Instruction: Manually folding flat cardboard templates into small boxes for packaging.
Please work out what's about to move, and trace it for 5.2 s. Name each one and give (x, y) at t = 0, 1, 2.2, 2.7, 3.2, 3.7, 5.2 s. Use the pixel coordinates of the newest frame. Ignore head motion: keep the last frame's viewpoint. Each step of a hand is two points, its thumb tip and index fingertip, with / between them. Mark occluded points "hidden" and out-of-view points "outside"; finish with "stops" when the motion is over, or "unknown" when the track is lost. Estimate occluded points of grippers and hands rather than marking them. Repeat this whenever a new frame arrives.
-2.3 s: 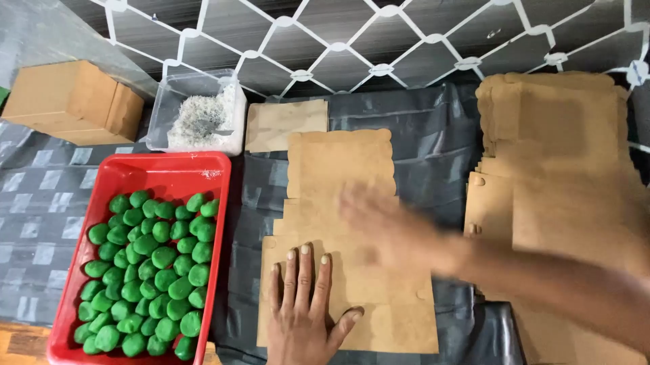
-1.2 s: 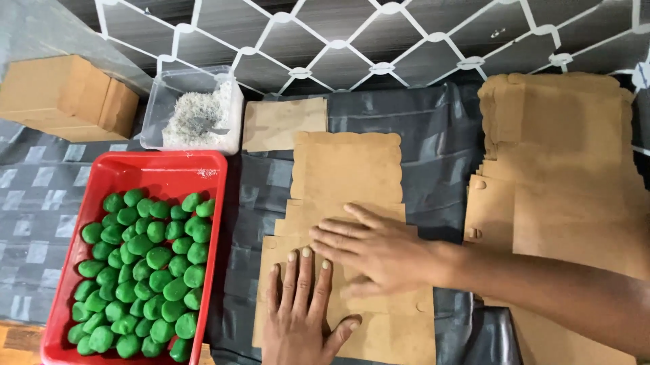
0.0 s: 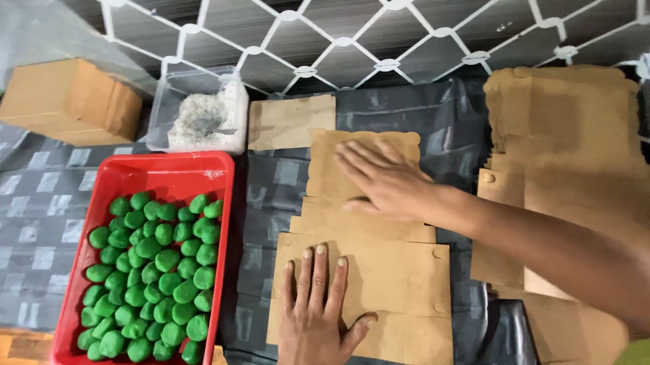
flat brown cardboard box template: (363, 251) (361, 253) (370, 229) (375, 231) (373, 230) stops
left hand: (376, 318)/(344, 257) (375, 318)/(340, 258) (353, 321)/(306, 261) (340, 316)/(314, 263) (297, 281)/(305, 256) (297, 284)/(300, 259) (343, 319)/(303, 260)
right hand: (344, 207)/(335, 154) (335, 195)/(321, 149) (357, 298)/(317, 258) (350, 317)/(317, 271) (347, 315)/(315, 271) (333, 336)/(307, 280) outside/(351, 327)

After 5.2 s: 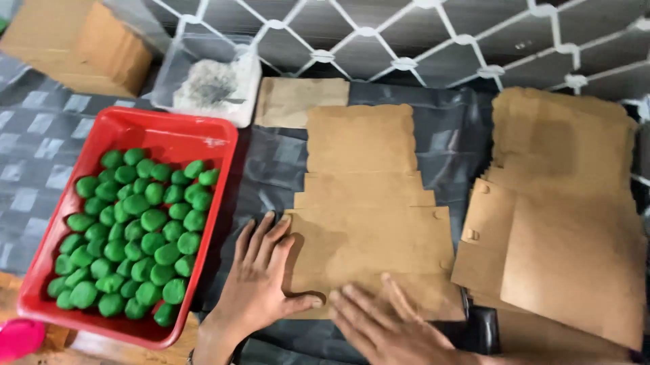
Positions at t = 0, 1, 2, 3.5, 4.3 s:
left hand: (324, 304)/(293, 242) (321, 300)/(295, 237) (436, 209)/(429, 150) (372, 208)/(356, 151) (353, 250)/(330, 190)
right hand: outside/(331, 312) (383, 295)/(392, 232) (357, 364)/(356, 287) (353, 358)/(354, 283) (351, 359)/(355, 284)

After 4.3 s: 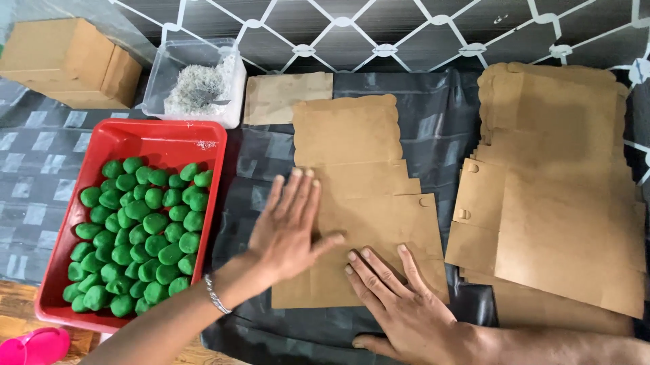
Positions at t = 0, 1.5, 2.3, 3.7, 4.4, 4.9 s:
flat brown cardboard box template: (352, 208) (349, 208) (345, 211) (345, 202) (412, 194) (473, 188)
left hand: (344, 237)/(318, 180) (410, 364)/(409, 278) outside/(351, 301) (334, 231)/(321, 189) (324, 253)/(304, 199) (342, 318)/(361, 333)
right hand: (350, 341)/(348, 269) (396, 262)/(386, 207) (353, 134)/(366, 91) (368, 280)/(359, 248) unknown

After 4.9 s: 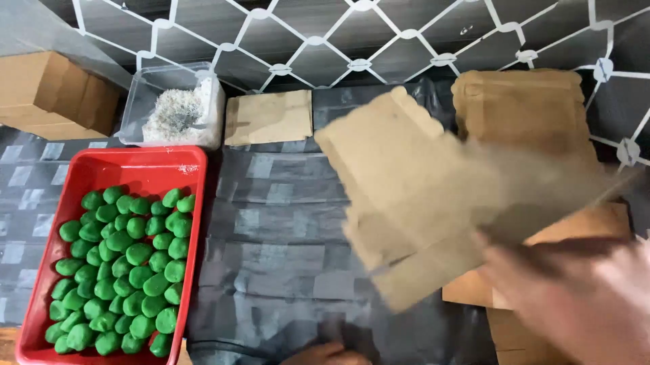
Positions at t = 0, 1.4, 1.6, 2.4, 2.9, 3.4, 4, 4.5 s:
flat brown cardboard box template: (452, 198) (357, 200) (353, 198) (358, 199) (355, 201) (357, 196) (365, 190) (367, 191)
left hand: (338, 334)/(358, 347) (346, 289)/(344, 228) (346, 287)/(340, 225) (345, 287)/(346, 227) (341, 175)/(335, 135) (347, 168)/(325, 133) (346, 160)/(338, 119) (346, 163)/(336, 118)
right hand: (508, 274)/(473, 225) (334, 276)/(319, 224) (338, 220)/(334, 159) (363, 147)/(379, 103) (369, 143)/(382, 104) (373, 139)/(388, 102) (375, 141)/(369, 115) (366, 151)/(372, 109)

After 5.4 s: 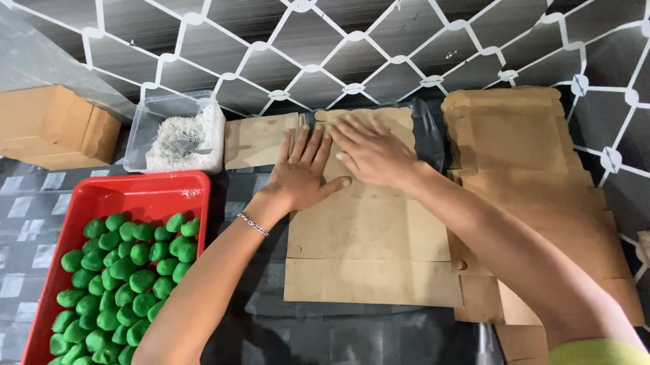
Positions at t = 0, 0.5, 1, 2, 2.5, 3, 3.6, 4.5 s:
left hand: (348, 182)/(329, 138) (344, 176)/(329, 137) (346, 174)/(329, 139) (352, 285)/(335, 224) (352, 286)/(334, 225) (352, 285)/(335, 224) (354, 283)/(329, 224) (319, 256)/(329, 224)
right hand: (339, 153)/(335, 123) (355, 240)/(350, 190) (366, 242)/(370, 190) (349, 261)/(336, 213) (346, 243)/(335, 197) (348, 260)/(332, 214) (366, 275)/(367, 216) (377, 328)/(359, 269)

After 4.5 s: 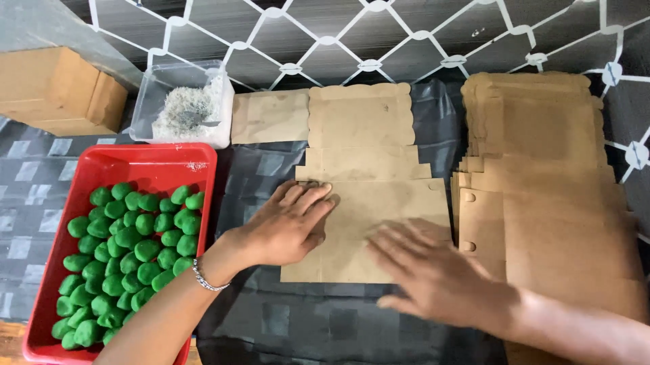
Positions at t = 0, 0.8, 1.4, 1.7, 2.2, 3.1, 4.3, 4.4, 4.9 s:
left hand: (322, 233)/(334, 201) (321, 237)/(331, 200) (322, 238)/(329, 202) (320, 238)/(330, 200) (299, 248)/(310, 188) (304, 254)/(304, 179) stops
right hand: (378, 307)/(363, 248) (388, 323)/(385, 253) (385, 238)/(384, 204) (381, 273)/(376, 242) (333, 286)/(318, 254) (325, 149)/(308, 117) (401, 354)/(399, 274) (394, 350)/(396, 267) (359, 168)/(375, 121)

